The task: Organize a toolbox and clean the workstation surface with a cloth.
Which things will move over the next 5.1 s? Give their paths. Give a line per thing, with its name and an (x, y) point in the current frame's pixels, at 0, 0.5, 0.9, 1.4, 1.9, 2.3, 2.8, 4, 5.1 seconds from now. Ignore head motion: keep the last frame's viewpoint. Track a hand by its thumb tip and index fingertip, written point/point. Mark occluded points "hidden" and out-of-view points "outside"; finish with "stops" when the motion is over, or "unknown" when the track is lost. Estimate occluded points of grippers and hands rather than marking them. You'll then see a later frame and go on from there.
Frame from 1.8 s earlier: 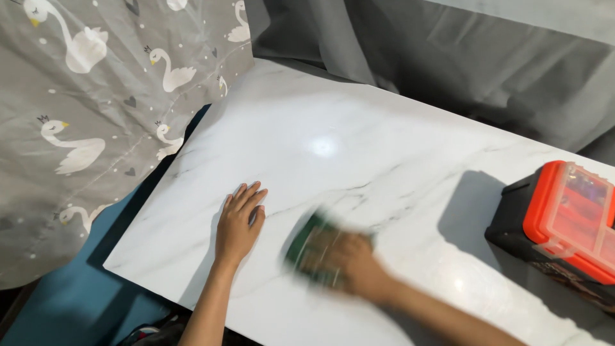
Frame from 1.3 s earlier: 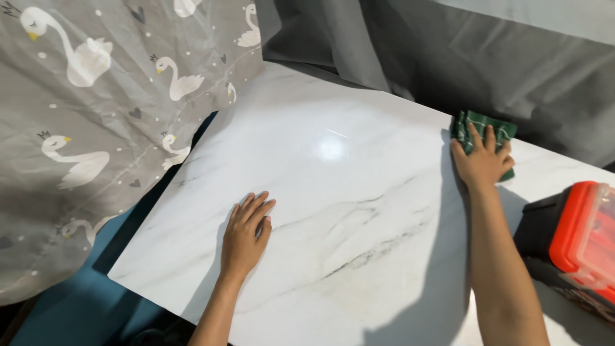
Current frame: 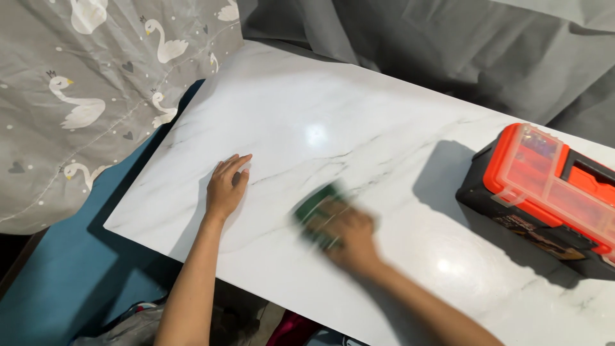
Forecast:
green plaid cloth: (325, 215) (411, 198) (281, 299) (439, 229) (469, 255) (469, 255) (469, 255) (435, 283) (447, 194)
orange and black toolbox: (555, 197) (555, 197) (555, 197) (555, 197) (555, 197) (543, 213) (524, 209) (427, 195) (430, 196)
left hand: (246, 170)/(250, 157) (245, 172)/(248, 160) (244, 171)/(246, 159) (268, 176)/(275, 167) (450, 187)/(454, 172) (508, 171)/(490, 159) (485, 173)/(478, 156) (371, 176)/(368, 160) (366, 153)/(367, 135)
right hand: (307, 237)/(304, 221) (412, 214)/(413, 191) (306, 330)/(286, 312) (445, 256)/(446, 228) outside outside outside (460, 282)/(475, 271) (420, 218)/(449, 173)

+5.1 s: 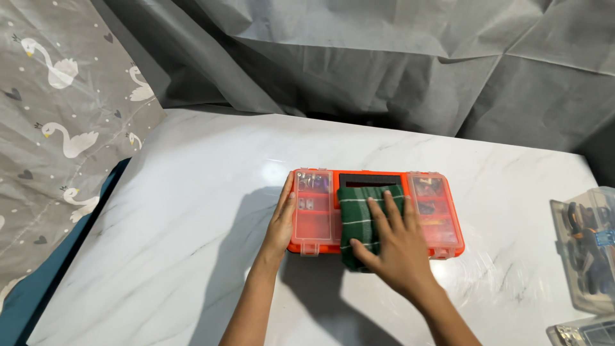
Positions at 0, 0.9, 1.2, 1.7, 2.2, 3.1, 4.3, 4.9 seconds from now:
green plaid cloth: (366, 219) (429, 196) (375, 188) (321, 192) (403, 187) (414, 184) (322, 179) (401, 191)
right hand: (352, 244)/(368, 196) (422, 196)/(430, 170) (364, 191)/(389, 167) (322, 207)/(309, 175) (391, 192)/(404, 164) (409, 186)/(405, 162) (324, 203)/(310, 177) (394, 211)/(385, 185)

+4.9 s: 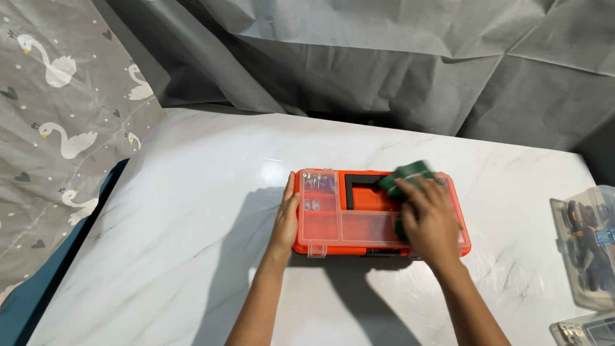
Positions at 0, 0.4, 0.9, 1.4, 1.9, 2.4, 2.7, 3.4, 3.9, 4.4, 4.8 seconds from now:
green plaid cloth: (409, 190) (316, 185) (438, 193) (436, 189) (414, 218) (344, 225) (443, 218) (293, 193) (308, 170) (310, 161) (305, 237)
orange and black toolbox: (380, 213) (382, 211) (375, 211) (374, 211) (375, 207) (383, 209) (379, 208) (379, 197) stops
left hand: (296, 194)/(295, 173) (293, 193)/(296, 179) (293, 187)/(293, 170) (292, 188)/(293, 171) (289, 189)/(292, 170) (299, 189)/(298, 169) (298, 188)/(298, 168) (254, 208)/(265, 190) (233, 208)/(254, 189) (226, 209)/(249, 188) (228, 208)/(249, 185)
right hand: (401, 210)/(392, 184) (307, 207)/(299, 180) (433, 205)/(427, 181) (428, 197)/(426, 172) (403, 233)/(403, 207) (344, 253)/(335, 228) (435, 228)/(433, 206) (294, 216)/(286, 206) (291, 187)/(294, 187) (295, 198)/(301, 188) (317, 257)/(291, 238)

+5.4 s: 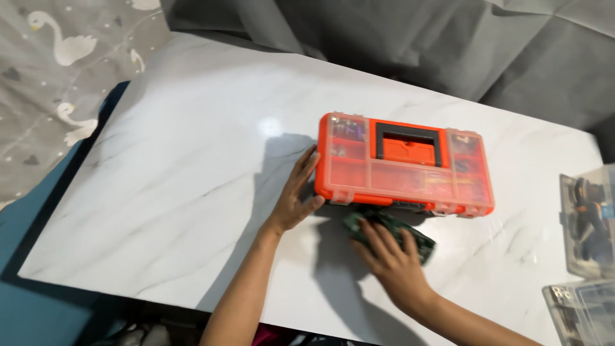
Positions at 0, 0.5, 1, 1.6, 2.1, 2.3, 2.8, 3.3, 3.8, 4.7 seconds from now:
green plaid cloth: (392, 234) (404, 246) (416, 216) (375, 214) (402, 226) (435, 239) (434, 224) (474, 236) (489, 202) (465, 177)
orange and black toolbox: (404, 164) (404, 168) (399, 169) (399, 171) (398, 174) (396, 175) (394, 172) (392, 167) (384, 175) (367, 187)
left hand: (323, 198)/(319, 153) (322, 206)/(316, 158) (324, 201)/(312, 155) (332, 189)/(316, 149) (331, 191)/(317, 150) (331, 193)/(316, 151) (328, 191)/(314, 148) (327, 184)/(314, 144) (397, 172)/(389, 138) (413, 175)/(407, 138)
right hand: (381, 262)/(357, 237) (396, 271)/(373, 236) (404, 235)/(381, 228) (360, 248)/(345, 238) (401, 247)/(379, 231) (435, 267)/(410, 249) (425, 242)/(403, 234) (486, 258)/(464, 243) (499, 207)/(498, 179) (465, 188)/(458, 176)

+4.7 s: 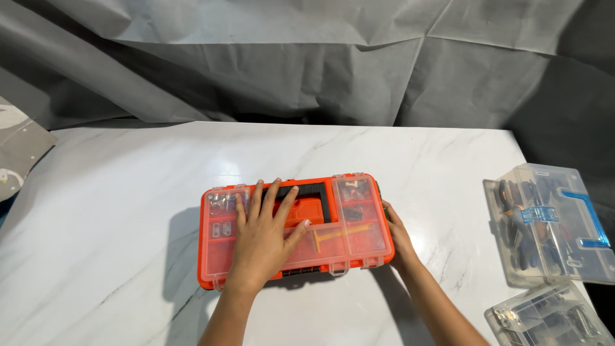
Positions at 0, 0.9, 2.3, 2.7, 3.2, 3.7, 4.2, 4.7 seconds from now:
green plaid cloth: (381, 197) (371, 176) (294, 168) (286, 168) (332, 251) (330, 245) (331, 193) (314, 175)
orange and black toolbox: (295, 231) (301, 229) (276, 243) (274, 237) (274, 241) (272, 241) (277, 240) (278, 241)
left hand: (307, 223)/(293, 187) (198, 243)/(203, 229) (287, 171)/(272, 146) (286, 170)/(272, 145) (287, 169)/(272, 145) (284, 171)/(270, 147) (258, 157)/(261, 140) (242, 154)/(251, 132)
right hand: (381, 210)/(376, 197) (389, 184)/(367, 188) (300, 166)/(292, 157) (289, 162)/(287, 152) (330, 249)/(318, 231) (334, 251)/(326, 232) (333, 202)/(325, 174) (318, 186)/(309, 162)

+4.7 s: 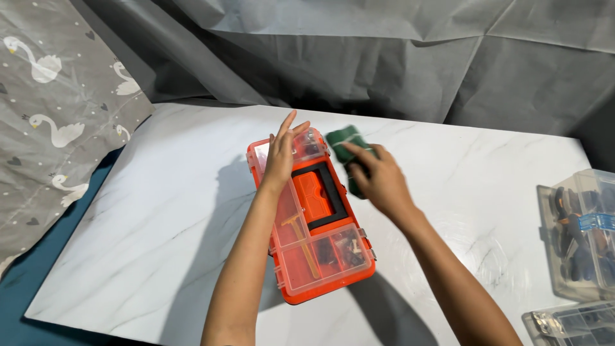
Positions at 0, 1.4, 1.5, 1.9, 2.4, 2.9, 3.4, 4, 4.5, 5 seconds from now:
green plaid cloth: (351, 156) (307, 258) (334, 236) (384, 179) (332, 166) (359, 206) (326, 193) (328, 203) (348, 159) (313, 153)
left hand: (287, 131)/(297, 112) (322, 180)/(335, 182) (322, 181)/(335, 180) (309, 180)/(311, 184) (292, 179)/(303, 184) (285, 179)/(300, 177) (290, 165)/(301, 161) (305, 173)/(318, 156) (247, 156)/(260, 140) (253, 147)/(266, 141)
right hand: (353, 166)/(347, 143) (325, 292)/(302, 271) (353, 267)/(332, 242) (387, 193)/(378, 167) (334, 190)/(322, 170) (366, 212)/(344, 201) (345, 224)/(318, 208) (351, 228)/(320, 199) (352, 172)/(344, 153) (325, 176)/(309, 157)

